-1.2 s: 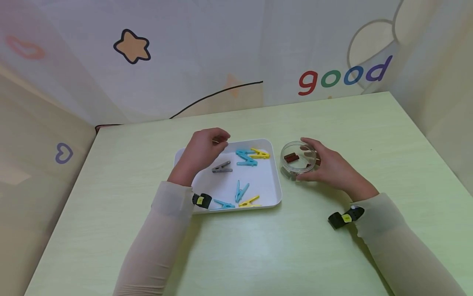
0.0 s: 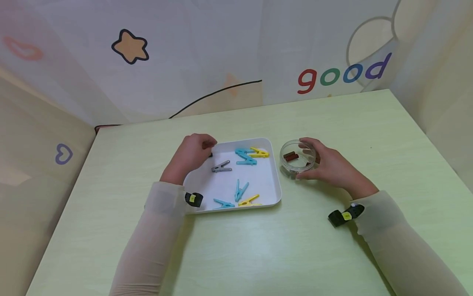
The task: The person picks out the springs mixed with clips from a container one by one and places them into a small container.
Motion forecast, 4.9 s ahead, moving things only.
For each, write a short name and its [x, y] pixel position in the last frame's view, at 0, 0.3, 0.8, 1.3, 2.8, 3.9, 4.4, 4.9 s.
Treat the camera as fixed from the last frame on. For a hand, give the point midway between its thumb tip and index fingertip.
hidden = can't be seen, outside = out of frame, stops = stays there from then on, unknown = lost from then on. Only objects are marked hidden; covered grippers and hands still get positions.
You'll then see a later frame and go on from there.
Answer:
small black spring: [211, 155] [211, 155] [211, 155] [209, 156] [216, 149] [224, 142] [229, 140] [236, 139]
left hand: [218, 147] [217, 149] [218, 152] [215, 154] [223, 150] [231, 144] [236, 143] [243, 143]

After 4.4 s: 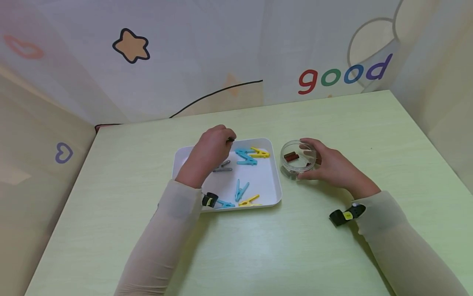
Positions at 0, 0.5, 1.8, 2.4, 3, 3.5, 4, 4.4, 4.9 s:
small black spring: [230, 140] [237, 139] [263, 146] [271, 147] [279, 147] [289, 151] [294, 154] [294, 155] [298, 161]
left hand: [236, 143] [243, 143] [268, 148] [275, 149] [283, 150] [291, 153] [295, 155] stops

